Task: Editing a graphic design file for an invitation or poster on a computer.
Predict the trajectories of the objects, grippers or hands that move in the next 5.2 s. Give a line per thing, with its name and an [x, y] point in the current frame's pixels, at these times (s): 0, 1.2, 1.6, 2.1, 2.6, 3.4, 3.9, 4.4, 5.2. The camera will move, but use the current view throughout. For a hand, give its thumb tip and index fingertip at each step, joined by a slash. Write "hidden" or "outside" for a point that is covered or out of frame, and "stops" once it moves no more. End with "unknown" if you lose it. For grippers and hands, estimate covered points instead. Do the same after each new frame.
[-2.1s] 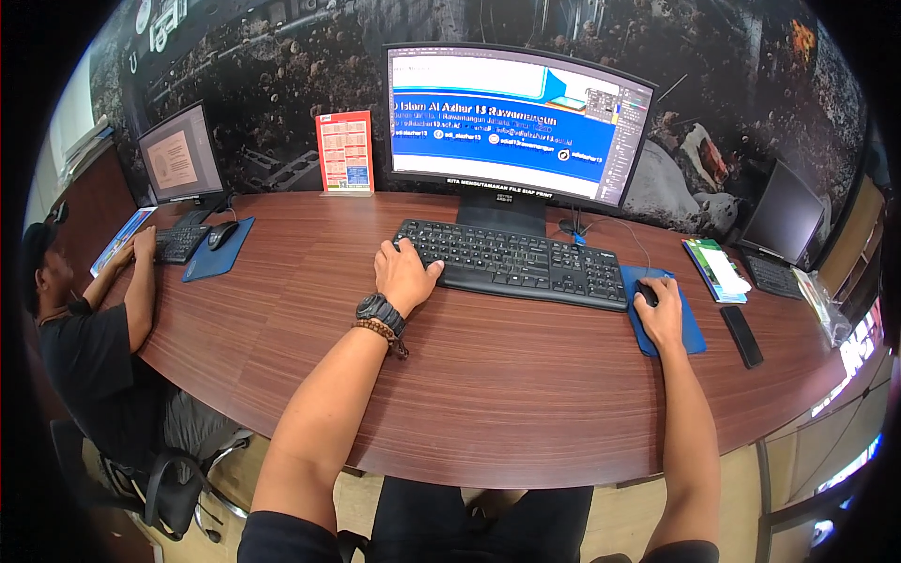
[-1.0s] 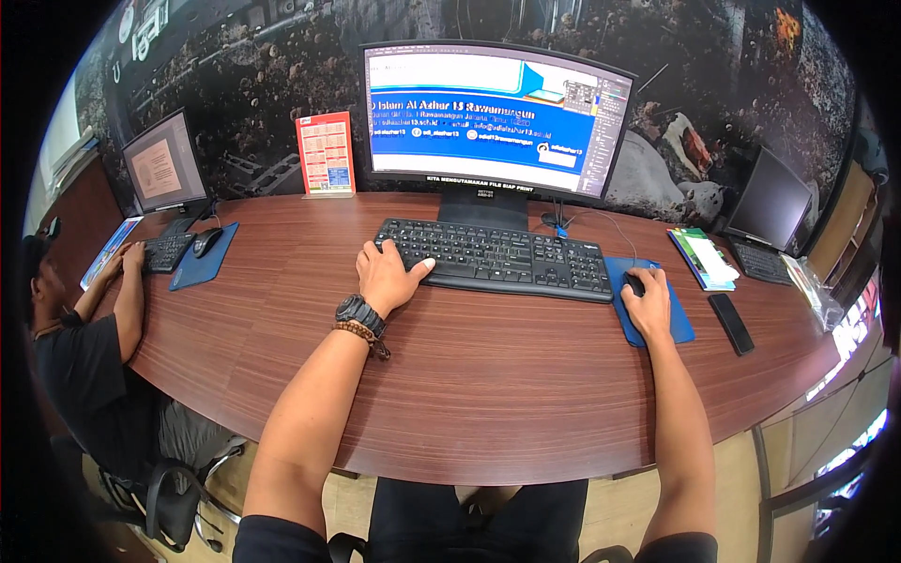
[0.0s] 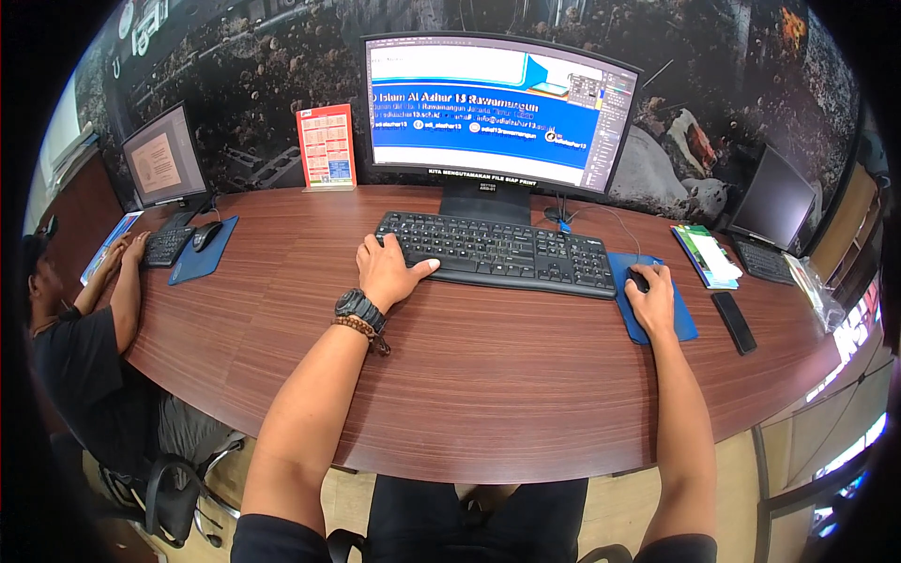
right hand: [631, 284]/[636, 270] [629, 282]/[635, 267] [630, 284]/[636, 269] [630, 283]/[635, 270] [630, 284]/[635, 269] [628, 284]/[632, 270] [630, 282]/[630, 267] [558, 290]/[549, 278] [628, 282]/[635, 269]

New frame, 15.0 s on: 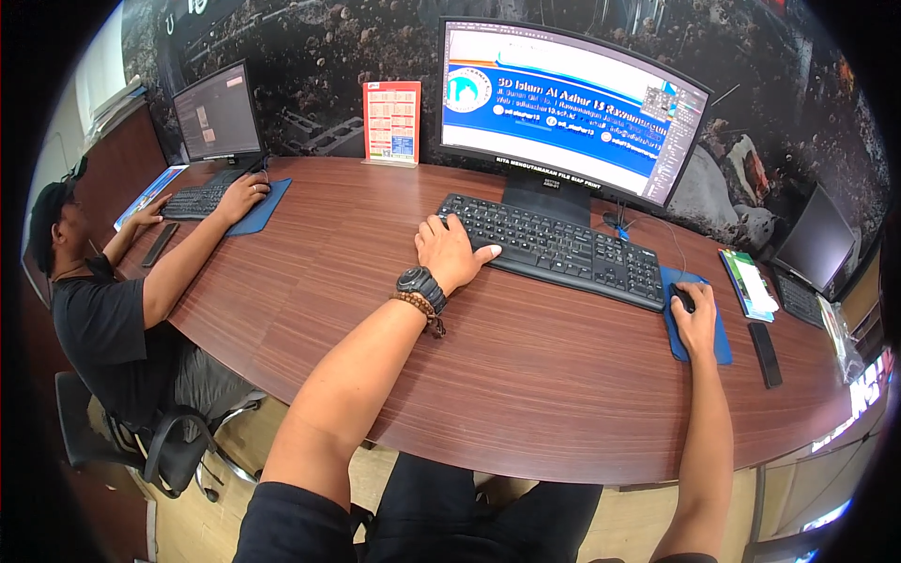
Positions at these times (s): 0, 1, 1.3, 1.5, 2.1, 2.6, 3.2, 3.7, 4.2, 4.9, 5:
left hand: [495, 249]/[449, 223] [504, 250]/[471, 218] [526, 248]/[494, 222] [506, 254]/[461, 213] [494, 255]/[442, 230] [494, 254]/[442, 229] [494, 255]/[442, 229] [494, 255]/[442, 230] [494, 255]/[445, 231] [503, 255]/[470, 219] [513, 253]/[487, 221]

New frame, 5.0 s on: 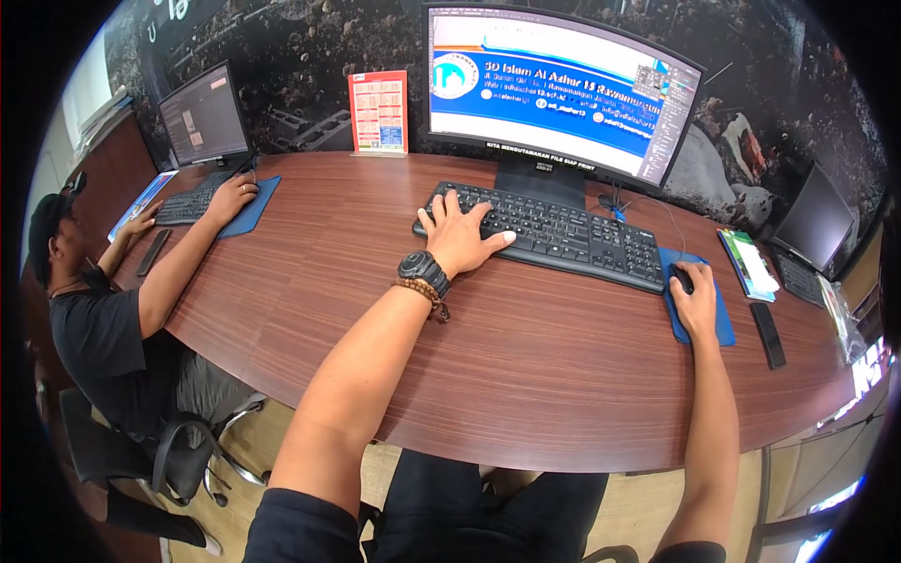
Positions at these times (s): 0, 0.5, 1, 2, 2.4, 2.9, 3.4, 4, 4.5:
left hand: [510, 238]/[483, 207] [515, 238]/[489, 212] [517, 241]/[491, 211] [507, 239]/[465, 200] stops

